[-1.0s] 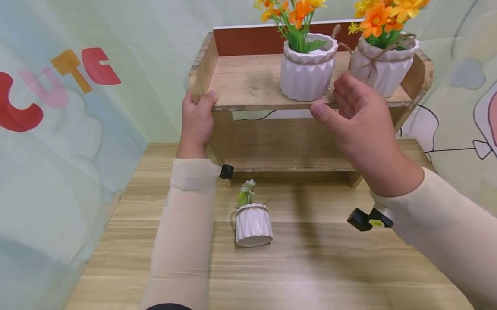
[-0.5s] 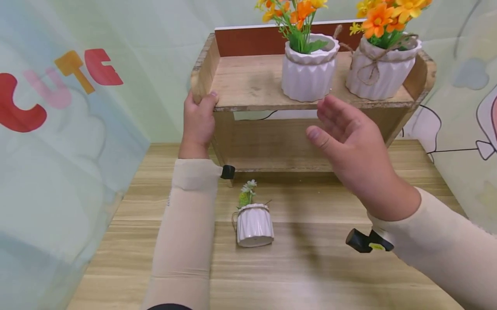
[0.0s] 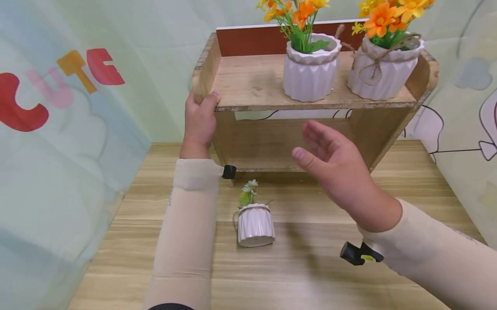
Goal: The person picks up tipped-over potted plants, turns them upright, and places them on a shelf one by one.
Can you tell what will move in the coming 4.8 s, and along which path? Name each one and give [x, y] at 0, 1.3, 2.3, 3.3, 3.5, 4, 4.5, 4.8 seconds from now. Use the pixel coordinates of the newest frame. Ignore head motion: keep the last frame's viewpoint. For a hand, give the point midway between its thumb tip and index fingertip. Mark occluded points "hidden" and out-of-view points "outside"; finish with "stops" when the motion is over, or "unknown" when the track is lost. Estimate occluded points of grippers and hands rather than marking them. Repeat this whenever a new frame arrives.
right hand: [290, 137] [264, 180] [260, 205] [246, 216] [245, 215] [244, 214] [245, 215] [248, 212]

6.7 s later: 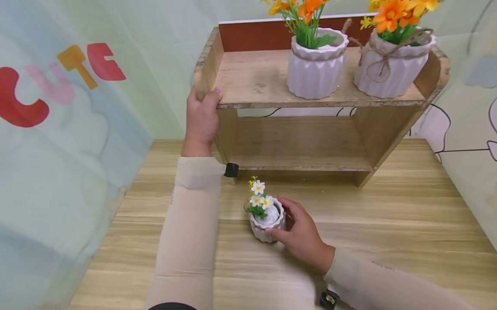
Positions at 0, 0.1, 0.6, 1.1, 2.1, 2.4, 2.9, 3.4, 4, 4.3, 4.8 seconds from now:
white ribbed pot with white daisies: [267, 218] [267, 218] [268, 219] [268, 218] [267, 218] [268, 218] [266, 216] [270, 210] [271, 204] [270, 201] [269, 193]
right hand: [262, 212] [262, 213] [263, 216] [262, 218] [258, 215] [257, 214] [255, 213] [259, 204] [261, 196] [256, 192] [256, 182]

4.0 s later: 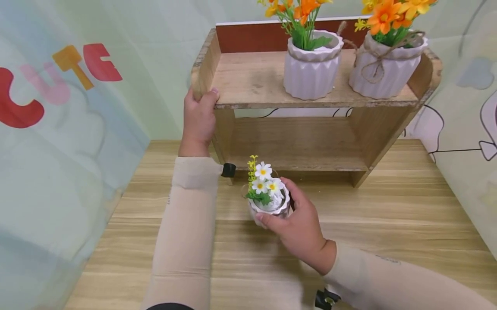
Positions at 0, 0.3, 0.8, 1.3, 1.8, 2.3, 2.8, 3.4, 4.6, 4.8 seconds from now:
white ribbed pot with white daisies: [269, 204] [267, 201] [267, 193] [267, 181] [264, 168] [261, 157] [261, 140] [258, 113] [246, 86] [245, 81]
right hand: [258, 196] [254, 192] [253, 183] [253, 170] [250, 158] [247, 143] [247, 125] [243, 99] [227, 72] [226, 67]

